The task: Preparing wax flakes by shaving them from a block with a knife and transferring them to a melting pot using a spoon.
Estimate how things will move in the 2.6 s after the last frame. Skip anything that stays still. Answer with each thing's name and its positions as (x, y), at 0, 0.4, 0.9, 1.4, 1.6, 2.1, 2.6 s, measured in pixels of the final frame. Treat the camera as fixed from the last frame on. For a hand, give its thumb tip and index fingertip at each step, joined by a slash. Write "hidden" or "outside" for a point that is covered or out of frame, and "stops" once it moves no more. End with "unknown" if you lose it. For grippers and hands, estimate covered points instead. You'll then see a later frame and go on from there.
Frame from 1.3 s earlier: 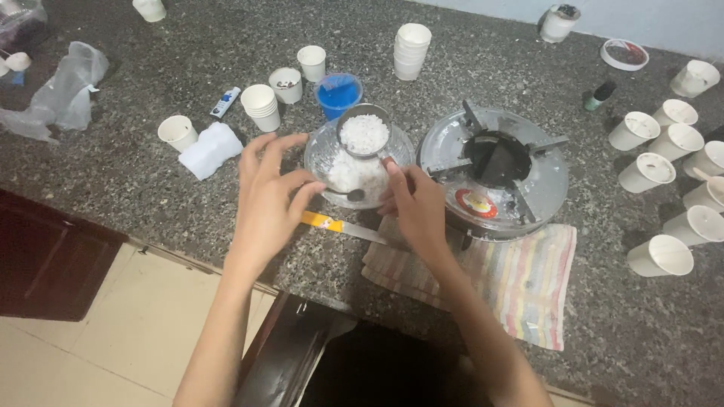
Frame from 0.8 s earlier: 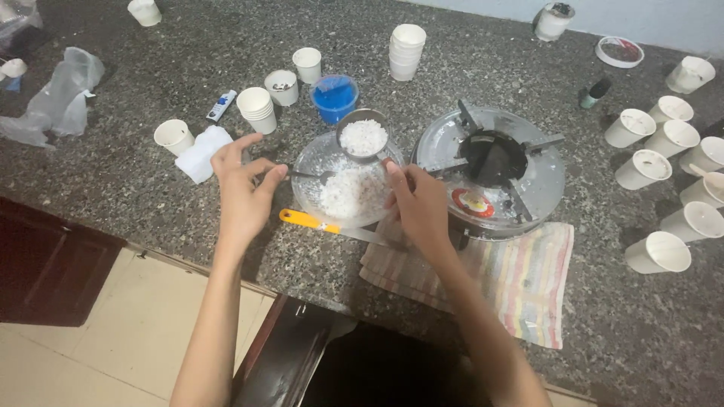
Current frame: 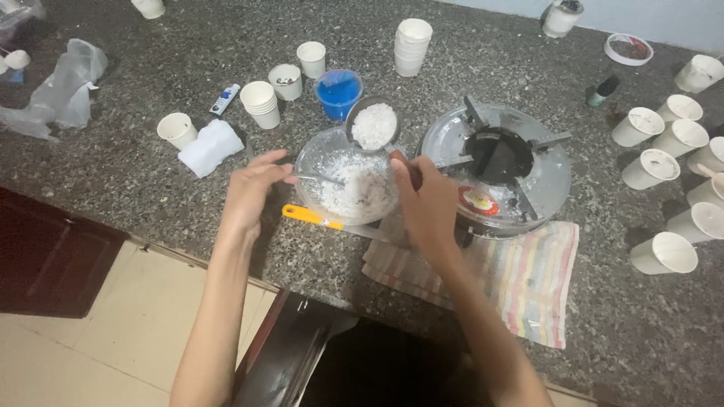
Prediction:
small metal spoon: (320, 177) (306, 140) (316, 150) (297, 155) (315, 162) (335, 182) (306, 154)
metal ladle with wax flakes: (374, 125) (359, 143) (360, 143) (368, 132) (369, 131) (368, 133) (364, 138)
left hand: (290, 168)/(296, 175) (263, 148)/(274, 154) (291, 149)/(290, 156) (270, 151)/(271, 164) (295, 164)/(293, 168) (310, 170)/(314, 181) (261, 148)/(273, 151)

